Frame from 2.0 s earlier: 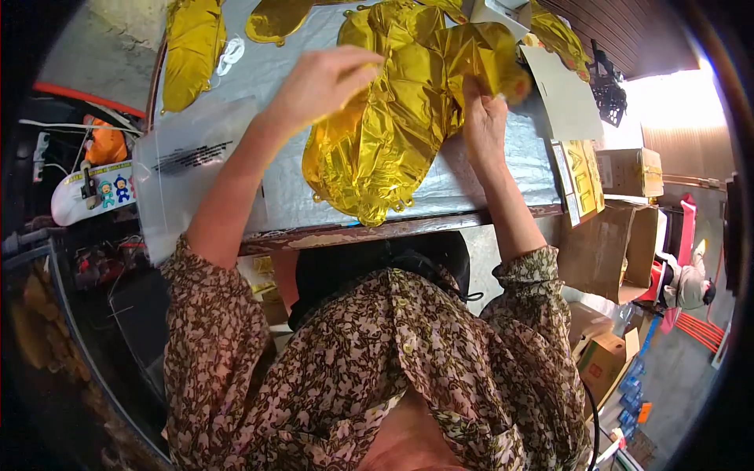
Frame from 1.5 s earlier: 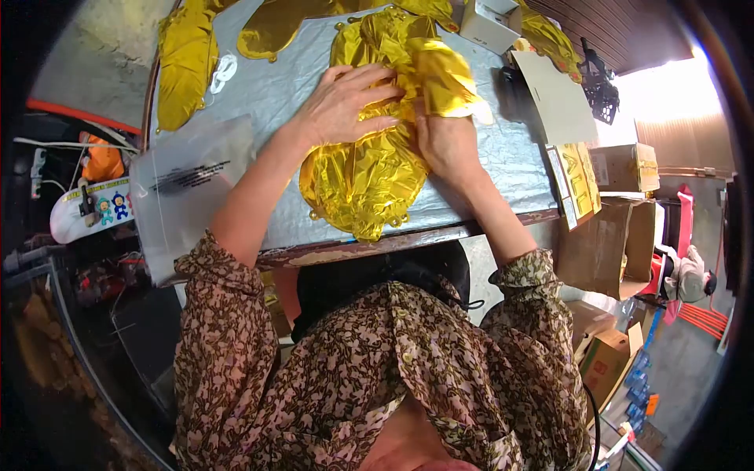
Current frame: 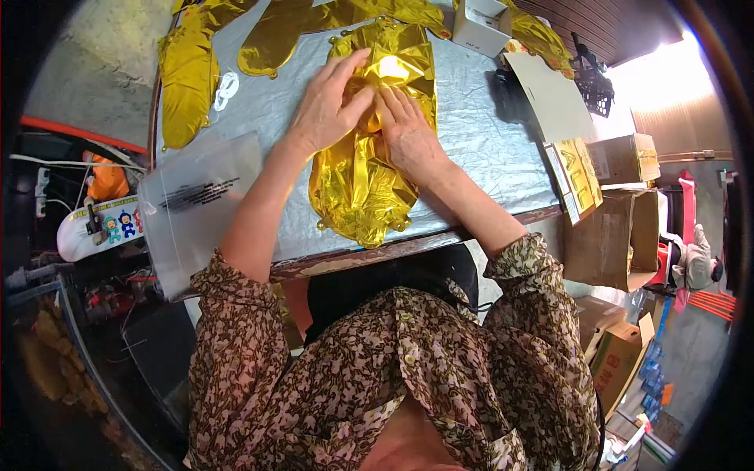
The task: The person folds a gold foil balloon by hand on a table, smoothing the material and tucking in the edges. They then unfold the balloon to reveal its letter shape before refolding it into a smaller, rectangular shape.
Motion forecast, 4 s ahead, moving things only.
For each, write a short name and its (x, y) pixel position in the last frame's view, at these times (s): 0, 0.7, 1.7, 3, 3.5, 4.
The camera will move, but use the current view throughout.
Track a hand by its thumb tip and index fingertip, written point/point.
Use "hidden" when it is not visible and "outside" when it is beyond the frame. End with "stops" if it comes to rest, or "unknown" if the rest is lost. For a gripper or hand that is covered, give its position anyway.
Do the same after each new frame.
gold foil letter balloon: (372, 130) (375, 133) (367, 135) (371, 144) (370, 142) (367, 154)
left hand: (373, 98)/(365, 48) (348, 106)/(347, 69) (388, 112)/(387, 88) (405, 63)/(419, 58) (406, 61)/(419, 56) (403, 58)/(416, 49)
right hand: (384, 128)/(380, 107) (423, 102)/(418, 74) (413, 106)/(408, 78) (413, 116)/(412, 75) (409, 203)/(400, 147) (443, 136)/(429, 104)

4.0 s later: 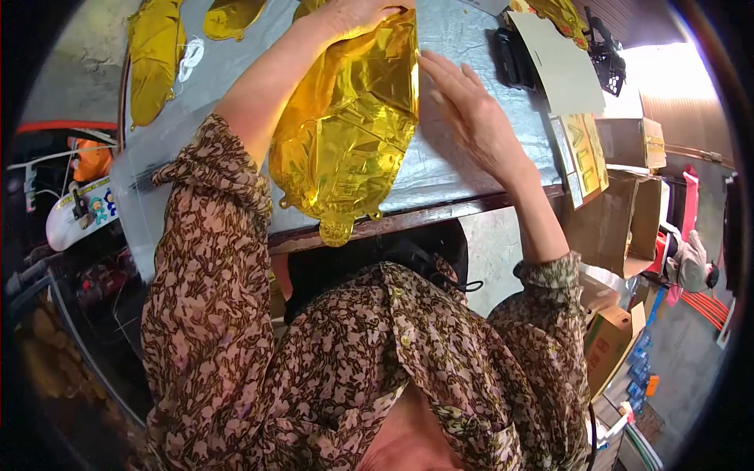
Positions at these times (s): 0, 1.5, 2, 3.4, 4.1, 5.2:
gold foil letter balloon: (351, 113) (347, 92) (351, 97) (357, 93) (357, 95) (351, 100)
left hand: (394, 9)/(410, 1) (294, 11)/(279, 5) (319, 6)/outside outside (323, 4)/(317, 1) (321, 7)/outside
right hand: (437, 98)/(421, 60) (403, 46)/(408, 10) outside/(410, 2) outside/(411, 3) (408, 1)/(415, 11) (368, 45)/(371, 11)

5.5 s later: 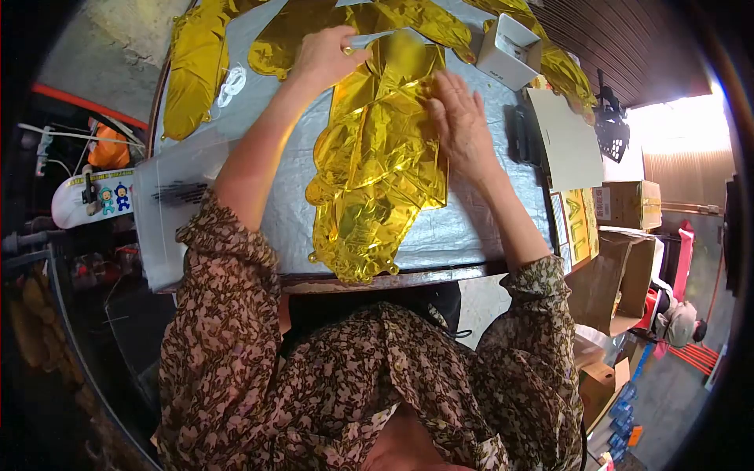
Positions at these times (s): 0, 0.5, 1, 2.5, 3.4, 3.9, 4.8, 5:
gold foil letter balloon: (377, 155) (380, 158) (379, 167) (372, 162) (382, 163) (373, 155) (390, 158) (394, 155)
left hand: (363, 56)/(357, 38) (423, 73)/(436, 65) (443, 82)/(438, 66) (350, 154)/(307, 139) (371, 150)/(361, 121) (357, 109)/(345, 95) (368, 143)/(372, 114) (382, 149)/(379, 120)
right hand: (432, 105)/(440, 73) (437, 131)/(436, 100) (424, 153)/(425, 117) (396, 146)/(367, 135) (401, 150)/(371, 138) (397, 153)/(372, 141) (394, 157)/(372, 140) (403, 148)/(383, 141)

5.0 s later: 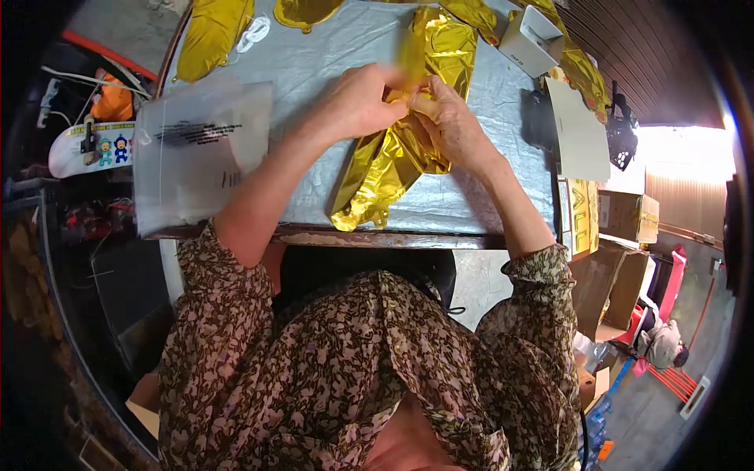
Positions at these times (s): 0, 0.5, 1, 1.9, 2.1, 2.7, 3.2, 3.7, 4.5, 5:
gold foil letter balloon: (412, 118) (420, 115) (419, 116) (428, 118) (428, 116) (424, 119) (424, 116) (425, 116) (423, 119) (419, 119)
left hand: (402, 108)/(401, 83) (430, 126)/(414, 106) (396, 139)/(365, 145) (377, 36)/(374, 27) (404, 27)/(408, 21) (413, 39)/(401, 26) (401, 58)/(376, 54) (407, 85)/(412, 54) (408, 94)/(417, 66) (414, 95)/(415, 54)
right hand: (421, 113)/(403, 102) (421, 85)/(421, 92) (420, 85)/(427, 92) (419, 102)/(439, 111) (418, 107)/(432, 108) (418, 101)/(428, 111) (420, 99)/(427, 105) (418, 93)/(426, 104) (447, 102)/(445, 71) (443, 105)/(438, 72)

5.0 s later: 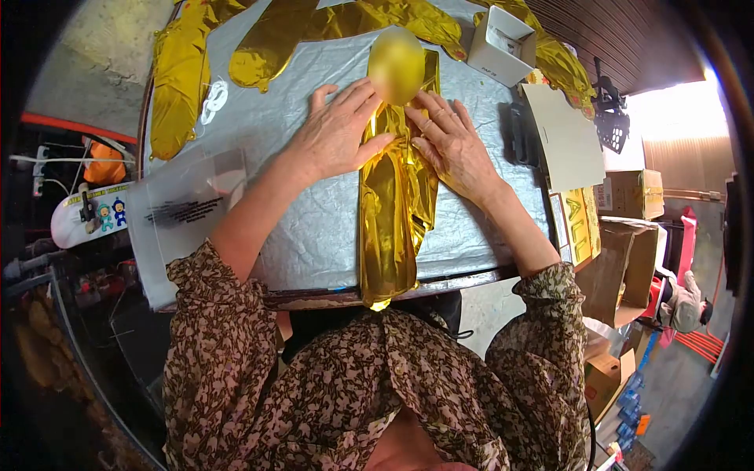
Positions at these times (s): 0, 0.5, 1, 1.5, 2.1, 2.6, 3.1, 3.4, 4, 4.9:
left hand: (387, 137)/(381, 91) (386, 130)/(377, 87) (375, 56)/(372, 53) (371, 60)/(361, 56) (384, 113)/(380, 89) (386, 116)/(386, 90) (395, 131)/(390, 92) (388, 126)/(390, 93) (394, 135)/(389, 87) (384, 158)/(391, 95)
right hand: (419, 140)/(409, 107) (411, 147)/(390, 122) (416, 149)/(390, 123) (417, 150)/(390, 125) (432, 115)/(420, 94) (434, 121)/(426, 102) (429, 151)/(422, 125) (425, 191)/(411, 173) (418, 170)/(411, 134) (407, 147)/(385, 127)

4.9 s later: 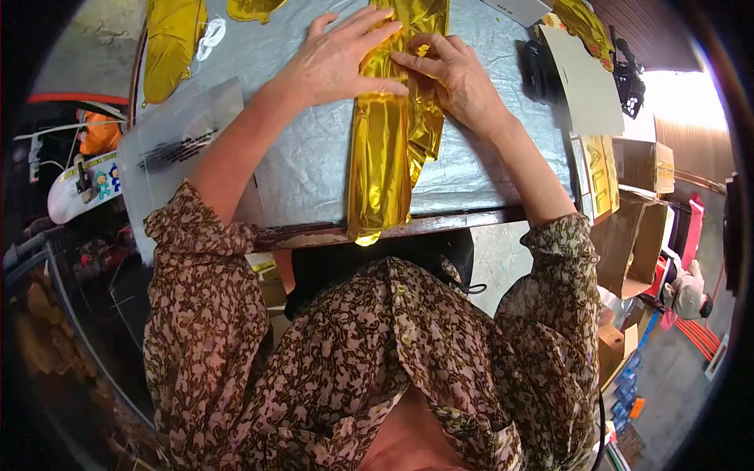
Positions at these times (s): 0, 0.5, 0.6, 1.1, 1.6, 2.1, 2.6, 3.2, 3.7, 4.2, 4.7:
gold foil letter balloon: (395, 97) (395, 100) (396, 98) (395, 100) (396, 97) (397, 97) (398, 100) (398, 104) (420, 47) (408, 40) (412, 46)
left hand: (393, 87)/(401, 23) (365, 197)/(396, 173) (365, 211)/(391, 189) (382, 20)/outside (357, 101)/(383, 94) (363, 91)/(385, 86) (367, 94)/(382, 84) (360, 98)/(381, 91) (373, 89)/(367, 82) (378, 74)/(356, 68) (380, 76)/(361, 64)
right hand: (419, 77)/(395, 54) (426, 73)/(394, 53) (427, 74)/(394, 53) (430, 84)/(395, 59) (421, 77)/(395, 54) (426, 82)/(398, 55) (440, 115)/(418, 76) (423, 114)/(407, 97) (426, 102)/(423, 95) (445, 86)/(448, 90) (435, 98)/(437, 93)

